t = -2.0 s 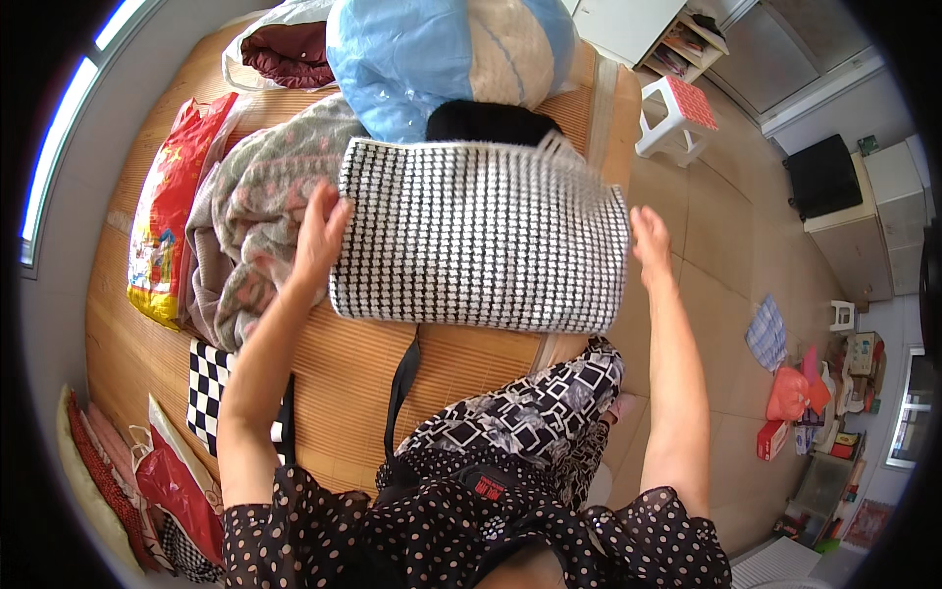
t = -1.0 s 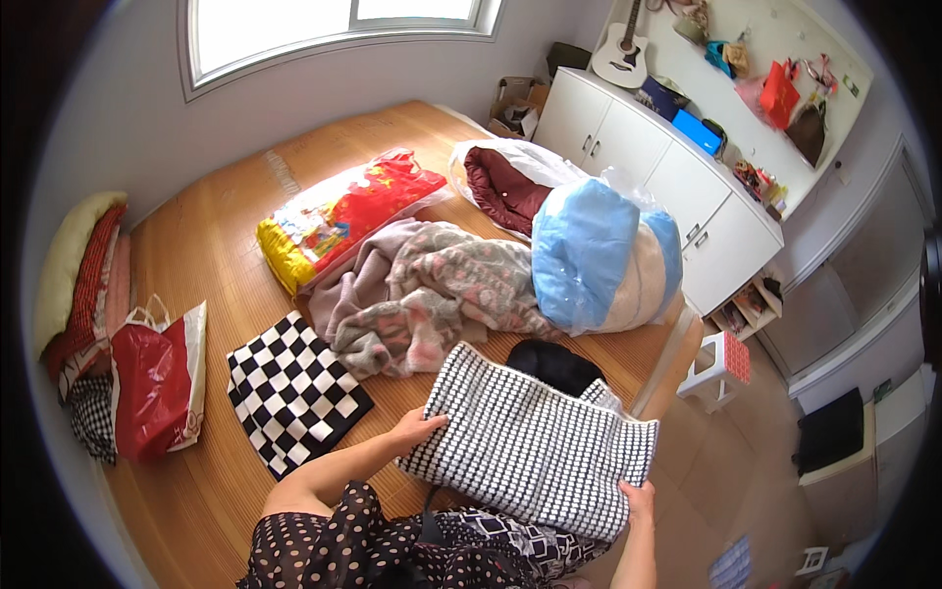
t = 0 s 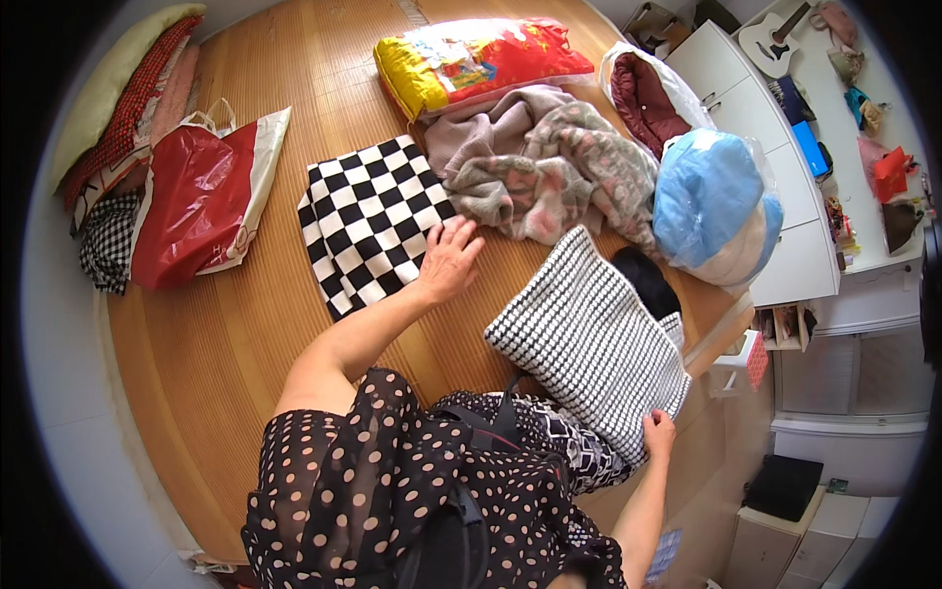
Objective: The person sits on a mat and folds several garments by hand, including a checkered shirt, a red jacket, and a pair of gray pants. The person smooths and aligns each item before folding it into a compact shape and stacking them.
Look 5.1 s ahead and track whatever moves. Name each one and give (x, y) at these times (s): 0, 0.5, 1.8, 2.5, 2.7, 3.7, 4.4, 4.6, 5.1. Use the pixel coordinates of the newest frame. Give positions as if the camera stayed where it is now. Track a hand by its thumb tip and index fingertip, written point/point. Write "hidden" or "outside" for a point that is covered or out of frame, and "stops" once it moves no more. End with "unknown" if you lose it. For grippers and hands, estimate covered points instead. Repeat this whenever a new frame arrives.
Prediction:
white and black fine-check knit garment: (592, 336) (588, 342) (636, 323) stops
black and white checkerboard garment: (375, 221) (372, 216) (603, 234) (623, 359) (639, 363) (573, 349) stops
gray and pink patterned sweater: (567, 177) (567, 177) (567, 177) (567, 177) (567, 177) (567, 177) (559, 173) (564, 173) (595, 169)
mauve knit sweater: (483, 130) (483, 130) (483, 130) (483, 130) (483, 130) (483, 130) (485, 126) (490, 125) (526, 129)
left hand: (470, 270)/(479, 239) (397, 224)/(407, 200) (607, 118)/(621, 97) (542, 293)/(546, 268) (554, 279)/(566, 246) (516, 253)/(525, 235) (470, 183)/(450, 143) (470, 194)/(445, 149) (541, 189)/(524, 174)
right hand: (645, 417)/(653, 412) (645, 417)/(652, 412) (635, 400)/(641, 392) (666, 423)/(656, 414) (665, 428)/(666, 418) (643, 434)/(651, 433) (646, 440)/(653, 439) stops

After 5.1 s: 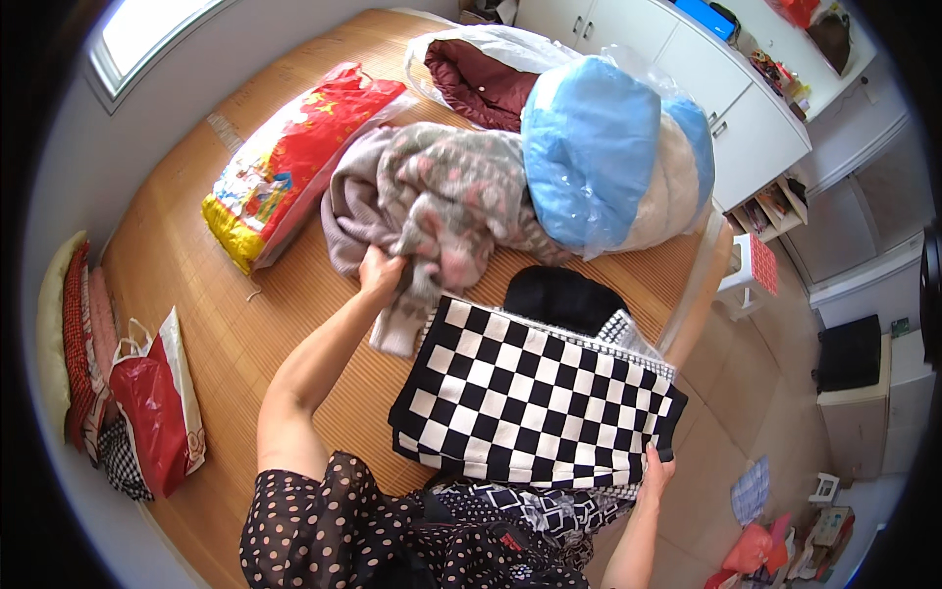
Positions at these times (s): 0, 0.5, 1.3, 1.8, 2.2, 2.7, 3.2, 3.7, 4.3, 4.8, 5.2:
white and black fine-check knit garment: (577, 336) (577, 336) (577, 336) (577, 336) (577, 336) (596, 350) (609, 350) (545, 263) (557, 284) (515, 292) (479, 344)
black and white checkerboard garment: (533, 398) (535, 404) (538, 405) (568, 441) (575, 430) (567, 414) (561, 413) (465, 346) (490, 359) (477, 368) (462, 374)
gray and pink patterned sweater: (449, 199) (488, 145) (481, 155) stops
mauve knit sweater: (356, 206) (404, 134) stops
red and yellow plastic rice bag: (294, 162) (294, 162) (315, 254) (305, 285) (305, 285) (305, 285) (305, 285) (305, 285) (305, 285) (305, 285) (281, 300)
left hand: (403, 257)/(383, 249) (443, 178)/(424, 166) (263, 329)/(265, 322) (427, 337)/(435, 315) (465, 405)/(477, 376) (420, 376)/(398, 342) (426, 375)/(402, 341) (329, 333)/(303, 314) (351, 338)/(335, 352) (377, 348)/(358, 338) (417, 299)/(444, 281)
right hand: (650, 443)/(659, 439) (649, 448)/(660, 447) (648, 441)/(658, 440) (643, 442)/(662, 440) (645, 447)/(659, 436) (663, 433)/(657, 423) (637, 443)/(630, 431) (579, 365)/(593, 362) (567, 363)/(587, 350) (598, 362)/(616, 357) (608, 381)/(619, 362)

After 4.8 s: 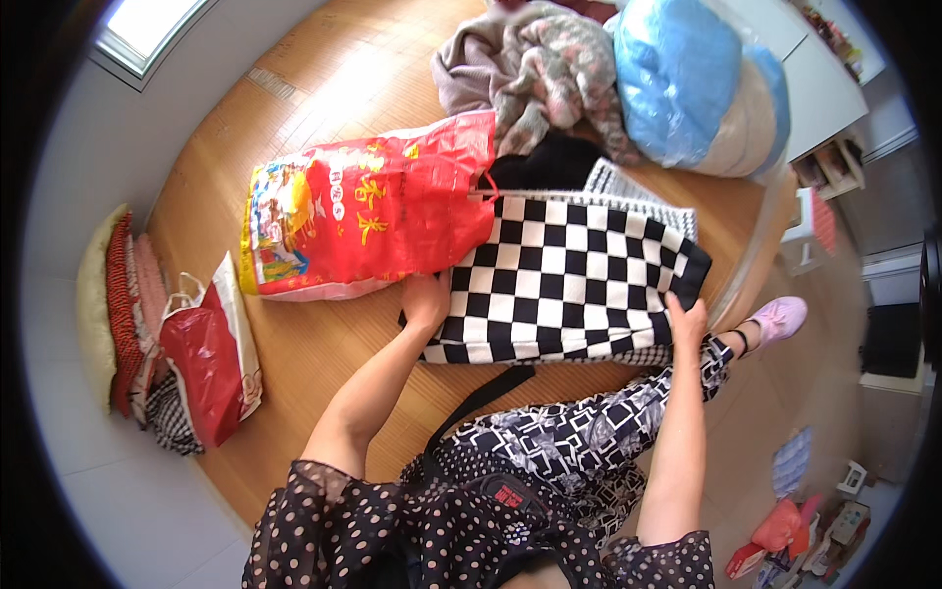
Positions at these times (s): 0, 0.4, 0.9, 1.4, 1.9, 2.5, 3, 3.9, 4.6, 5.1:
white and black fine-check knit garment: (603, 202) (648, 212) stops
black and white checkerboard garment: (559, 283) (546, 286) (535, 319) stops
red and yellow plastic rice bag: (365, 209) (353, 212) (339, 239) (295, 300) (327, 339) (353, 333) (425, 296) (459, 309) (215, 271) (164, 159)
coral red buttoned garment: hidden hidden hidden (289, 324) (319, 343) (338, 341) hidden hidden (524, 289) (519, 286)
left hand: (449, 269)/(428, 260) (498, 212)/(525, 194) (308, 259)/(313, 258) (207, 293)/(205, 309) (216, 305)/(219, 317) (191, 295)/(196, 281) (279, 246)/(297, 251) (285, 284)/(308, 282) (90, 343)/(89, 347) (90, 309)/(99, 308)
right hand: (671, 295)/(687, 293) (681, 315)/(693, 296) (640, 293)/(644, 279) (369, 330)/(357, 314) (395, 436)/(400, 433) (426, 436)/(435, 438) (539, 324)/(531, 308) (482, 328)/(483, 288) (637, 313)/(646, 271) (635, 310)/(642, 267)

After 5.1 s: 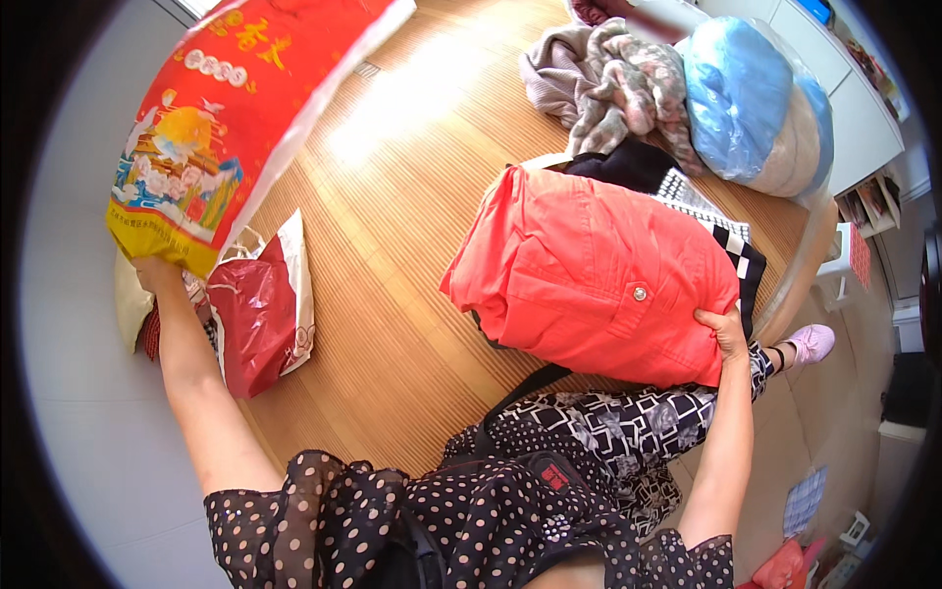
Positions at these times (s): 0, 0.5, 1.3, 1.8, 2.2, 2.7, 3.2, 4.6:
red and yellow plastic rice bag: (235, 118) (320, 138) (345, 144) stops
coral red buttoned garment: (592, 277) (596, 280) (591, 281) (562, 338) (542, 349) (543, 351) (547, 351) (649, 182)
left hand: (135, 249)/(146, 252) (376, 237)/(375, 230) (491, 312)/(489, 304) (421, 328)/(434, 312) (420, 354)/(443, 360) (450, 373)/(479, 373) (451, 391)/(470, 396) (457, 286)/(464, 283)
right hand: (697, 309)/(705, 270) (705, 319)/(712, 292) (691, 365)/(695, 328) (604, 460)/(621, 397) (621, 441)/(631, 380) (617, 441)/(631, 376) (629, 440)/(638, 403) (724, 325)/(738, 308)

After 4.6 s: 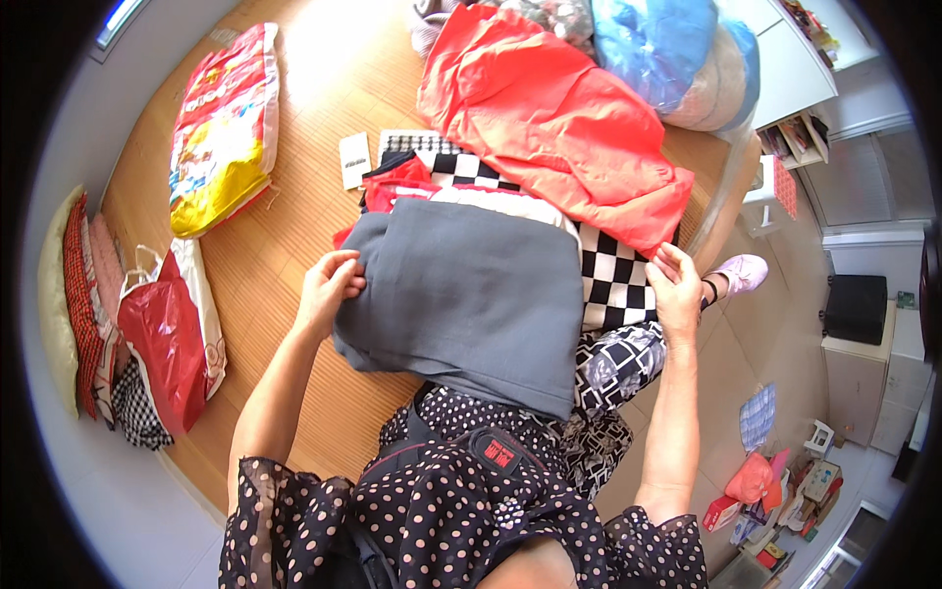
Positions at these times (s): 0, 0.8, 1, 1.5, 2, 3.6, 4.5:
coral red buttoned garment: (552, 121) (552, 94) stops
dark gray garment: (464, 299) (459, 302) (456, 303) (532, 313) (513, 316) (525, 214) (549, 259)
left hand: (352, 261)/(359, 256) (371, 266)/(381, 270) (388, 296)/(382, 282) (445, 366)/(463, 351) (339, 324)/(329, 302) (347, 225)/(347, 212) (265, 298)/(290, 255)
right hand: (649, 264)/(662, 245) (600, 249)/(607, 225) (566, 294)/(568, 270) (699, 303)/(701, 282) (704, 330)/(703, 320) (719, 259)/(710, 259) (745, 374)/(749, 369)

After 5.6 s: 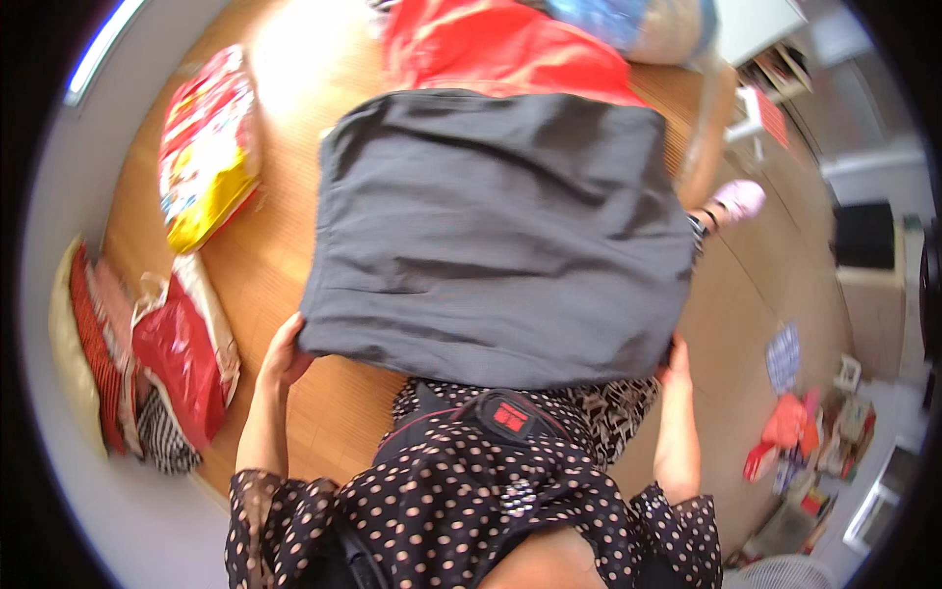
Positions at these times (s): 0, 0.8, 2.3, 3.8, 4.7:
dark gray garment: (497, 239) (523, 249) (510, 219) (495, 157) (436, 200)
left hand: (297, 313)/(321, 302) (303, 339)/(321, 331) (304, 314)/(304, 284) (290, 175)/(294, 169) (305, 192)/(354, 194)
right hand: (669, 323)/(652, 318) (695, 345)/(686, 335) (740, 347)/(745, 313) (724, 196)/(720, 183) (454, 149)/(461, 120)

